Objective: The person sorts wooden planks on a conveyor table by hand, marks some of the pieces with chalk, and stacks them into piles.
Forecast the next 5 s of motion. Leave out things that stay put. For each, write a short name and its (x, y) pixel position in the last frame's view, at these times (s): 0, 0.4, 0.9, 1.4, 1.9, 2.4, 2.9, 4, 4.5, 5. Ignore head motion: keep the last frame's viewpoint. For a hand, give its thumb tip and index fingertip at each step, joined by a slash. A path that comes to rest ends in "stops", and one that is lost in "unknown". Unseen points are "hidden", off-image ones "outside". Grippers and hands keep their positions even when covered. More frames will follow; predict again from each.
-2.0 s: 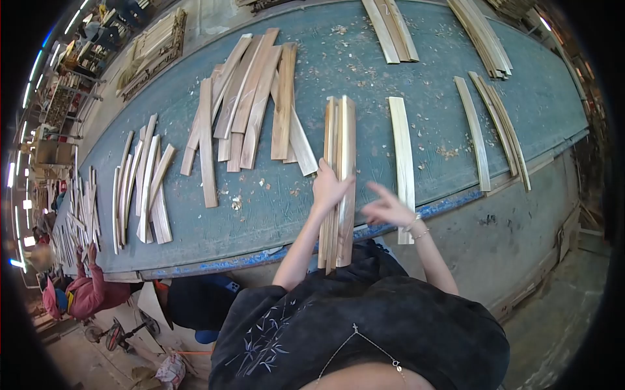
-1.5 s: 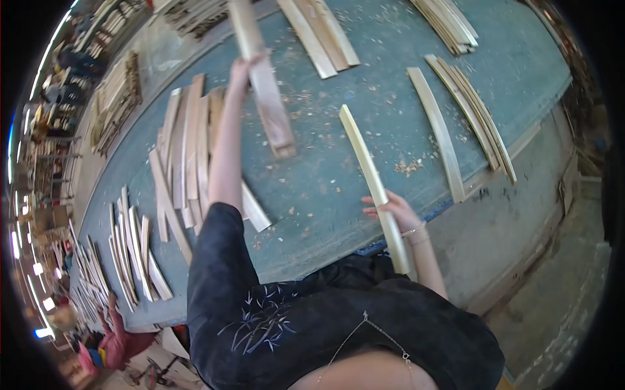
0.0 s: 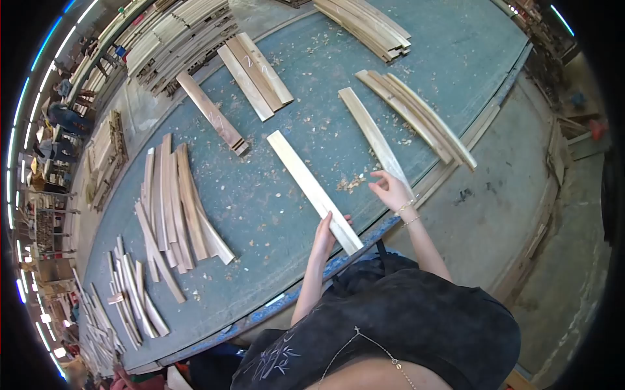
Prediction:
pale cream plank: (312, 190) (327, 168) (350, 118) (342, 57) (342, 55) (342, 55) (342, 55) (353, 19) (359, 27) (359, 27)
knotty brown plank: hidden hidden hidden hidden (353, 31) (341, 24) (326, 74) (320, 87) (325, 90) (325, 246)
left hand: (327, 211)/(339, 211) (355, 186)/(347, 187) (374, 132)/(369, 136) (364, 64)/(351, 56) (381, 58)/(367, 50) (353, 47)/(349, 47) (358, 104)/(351, 105) (358, 117)/(351, 120) (357, 112)/(362, 110) (391, 269)/(383, 247)
right hand: (371, 185)/(374, 173) (408, 104)/(411, 94) (385, 59)/(401, 43) (389, 57)/(398, 38) (389, 53)/(397, 38) (385, 57)/(394, 42) (354, 70)/(361, 61) (369, 35)/(369, 25) (367, 71)/(367, 64) (348, 185)/(342, 172)

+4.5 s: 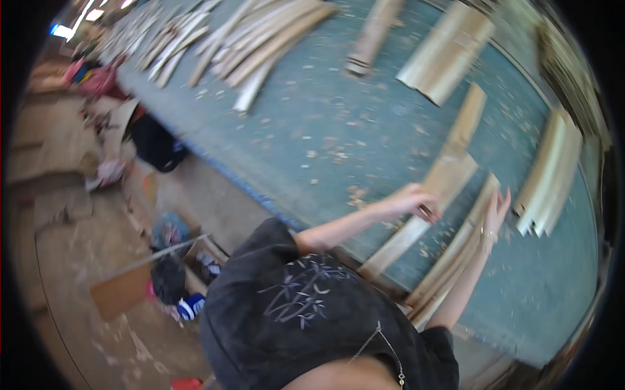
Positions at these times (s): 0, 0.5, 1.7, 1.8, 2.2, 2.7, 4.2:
knotty brown plank: (453, 148) (275, 200) (160, 154) (160, 153) (160, 150) (159, 149) (160, 136)
white chalk stick: hidden hidden (190, 148) (188, 147) (189, 149) (151, 131) hidden
left hand: (434, 197)/(440, 200) (259, 277)/(280, 263) (150, 191)/(161, 186) (148, 191)/(161, 186) (148, 183)/(155, 185) (146, 182)/(152, 186) (143, 177)/(150, 178)
right hand: (495, 192)/(505, 189) (341, 209)/(353, 199) (193, 152)/(194, 148) (191, 153)/(191, 150) (189, 152)/(192, 152) (153, 138)/(154, 133) (140, 153)/(153, 150)

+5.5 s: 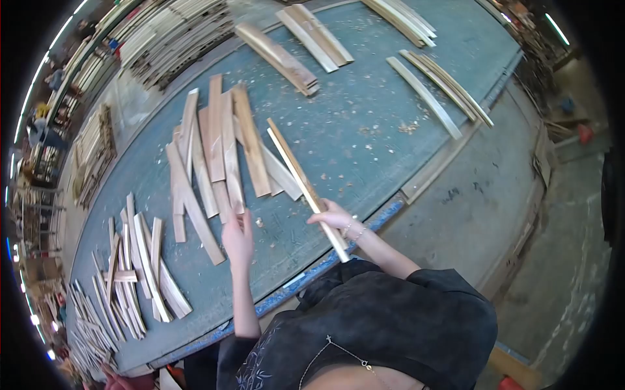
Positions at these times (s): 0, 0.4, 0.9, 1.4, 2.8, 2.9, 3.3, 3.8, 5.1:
knotty brown plank: (299, 174) (352, 173) (341, 181) stops
bundle of tan and pale planks: (449, 84) (449, 84) (449, 84) (444, 84) (410, 138) (409, 135) (336, 103) (262, 83) (253, 88)
light reddish plank: (231, 154) (230, 154) (288, 199) (387, 118) hidden hidden hidden hidden hidden
brown chalk-marked plank: (251, 141) (251, 141) (251, 141) (251, 141) (251, 141) (251, 141) (249, 131) (257, 151) (235, 96)
tan chalk-marked plank: hidden hidden hidden hidden hidden hidden hidden (245, 106) (242, 188)
pale beige plank: (278, 172) (278, 172) (278, 172) (278, 172) (278, 172) (278, 172) (278, 172) (278, 172) (230, 200)
whitish plank: (309, 197) (362, 186) (394, 216) stops
left hand: (253, 217)/(239, 203) (240, 200)/(231, 188) (311, 222)/(306, 208) (415, 156)/(405, 151) (434, 139)/(398, 137) (439, 140)/(401, 139) (275, 165)/(253, 167) (258, 179)/(275, 171) (225, 209)/(235, 203)
right hand: (308, 218)/(313, 202) (367, 210)/(387, 185) (442, 159)/(456, 146) (457, 105)/(465, 88) (421, 116)/(404, 128) (409, 115)/(396, 129) (319, 73)/(316, 91) (235, 64)/(242, 68) (213, 124)/(223, 100)

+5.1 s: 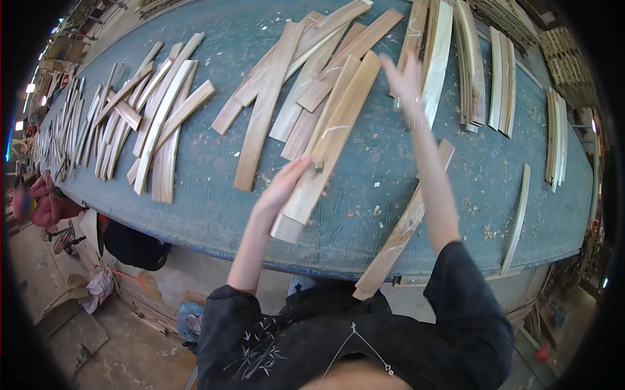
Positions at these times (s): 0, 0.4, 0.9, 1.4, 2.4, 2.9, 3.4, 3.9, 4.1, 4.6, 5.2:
knotty brown plank: (405, 224) (405, 224) (405, 224) (405, 224) (404, 205) (201, 206) (200, 202) (193, 215) stops
pale greyish plank: (518, 218) (518, 218) (518, 218) (518, 218) (517, 210) (438, 239) (374, 230) stops
tan chalk-marked plank: (334, 141) (328, 196) (339, 185) (365, 234) (524, 208) (446, 244) (340, 244) stops
pale beige plank: (317, 146) (357, 173) (352, 183) (414, 216) (401, 204) (202, 188) (212, 190) (211, 208) stops
whitish plank: (413, 265) (413, 265) (413, 265) (400, 262) (373, 255) (191, 230) (191, 221) (183, 223) stops
long tan plank: (267, 105) (267, 105) (267, 105) (267, 105) (267, 105) (267, 105) (267, 105) (238, 136) (236, 142) (219, 177) (228, 183)
reddish chalk-marked plank: (349, 58) (349, 58) (349, 58) (349, 58) (349, 58) (349, 58) (349, 58) (312, 110) (268, 184) (232, 192) (235, 192)
pair of reddish and pale planks: (303, 112) (303, 112) (303, 112) (303, 112) (303, 112) (303, 112) (303, 112) (303, 112) (303, 112) (309, 90) (316, 87)
left hand: (311, 159)/(321, 157) (321, 205)/(335, 205) (339, 219)/(335, 198) (354, 264)/(351, 261) (422, 233)/(412, 229) (211, 257)/(192, 252) (208, 230)/(185, 207) (222, 190)/(246, 186) (233, 219)/(244, 210) (235, 260)/(231, 248) (227, 254)/(222, 238)
right hand: (379, 59)/(409, 49) (346, 184)/(352, 171) (342, 199)/(342, 195) (397, 237)/(415, 238) (505, 233)/(518, 230) (418, 286)/(443, 278) (330, 160)/(369, 147) (270, 164)/(300, 140) (239, 251)/(247, 219) (279, 150)/(304, 126) (283, 136)/(315, 111)

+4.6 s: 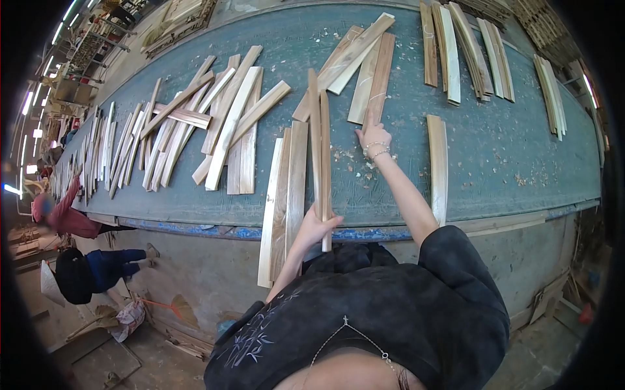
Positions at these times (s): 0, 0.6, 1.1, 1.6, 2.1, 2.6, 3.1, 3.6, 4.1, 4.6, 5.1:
tan chalk-marked plank: (436, 174) (436, 174) (436, 174) (436, 193) (418, 192) (395, 174) (405, 179) (544, 188) (558, 139) (553, 98) (570, 113)
long tan plank: (315, 151) (325, 155) (351, 165) (372, 166) (366, 168) (369, 156) hidden hidden hidden hidden hidden
reddish chalk-marked plank: (325, 166) (328, 165) (357, 171) (382, 174) (373, 172) (375, 159) hidden hidden hidden hidden hidden
pair of reddish and pale planks: (372, 83) (378, 80) (375, 166) (395, 178) (382, 173) (383, 162) hidden hidden hidden hidden hidden
left hand: (341, 220)/(333, 213) (336, 213)/(322, 206) (370, 223)/(356, 205) (389, 224)/(364, 198) (381, 200)/(362, 164) (400, 174)/(365, 146) (403, 167)/(385, 143) (537, 171)/(525, 148) (553, 126)/(544, 116) (549, 90)/(538, 83) (547, 150)/(544, 143)
right hand: (358, 130)/(374, 109) (360, 118)/(382, 96) (364, 242)/(377, 205) (426, 206)/(444, 191) (407, 196)/(426, 178) (400, 186)/(406, 172) (423, 199)/(422, 187) (523, 244)/(523, 239) (527, 256)/(525, 255) (530, 273)/(524, 274) (539, 242)/(536, 243)

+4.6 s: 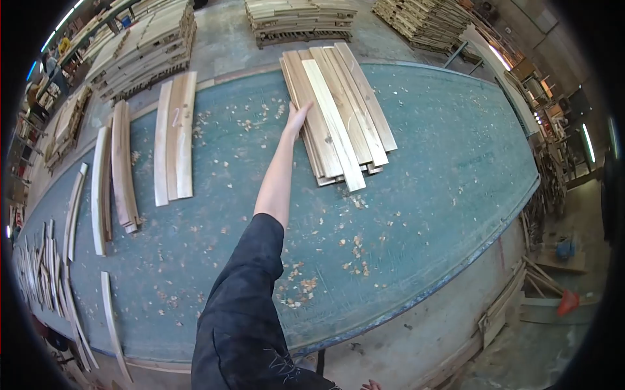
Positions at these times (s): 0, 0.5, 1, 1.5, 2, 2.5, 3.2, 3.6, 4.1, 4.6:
pale greyish plank: (113, 327) (113, 327) (113, 327) (117, 333) (113, 328) (104, 324) (96, 319) (116, 332) (127, 324) (112, 308)
tan chalk-marked plank: (311, 115) (287, 140) hidden hidden hidden hidden hidden hidden hidden hidden
light brown plank: (70, 224) (70, 224) (70, 224) (70, 224) (70, 224) (66, 236) (93, 305) (114, 322) (123, 312) (113, 294)
cream white plank: (77, 223) (77, 223) (77, 223) (77, 223) (77, 223) (77, 223) (74, 217) (67, 226) (87, 207) (87, 207)
left hand: (311, 102)/(298, 102) (221, 272)/(211, 262) unknown
right hand: (371, 381)/(368, 379) (371, 348)/(368, 348) (194, 378)/(198, 373) (112, 347)/(107, 326) (110, 343)/(104, 324) (94, 331)/(99, 324) (86, 329)/(96, 325) (108, 351)/(120, 349) (127, 361)/(137, 357) (120, 346)/(120, 334)

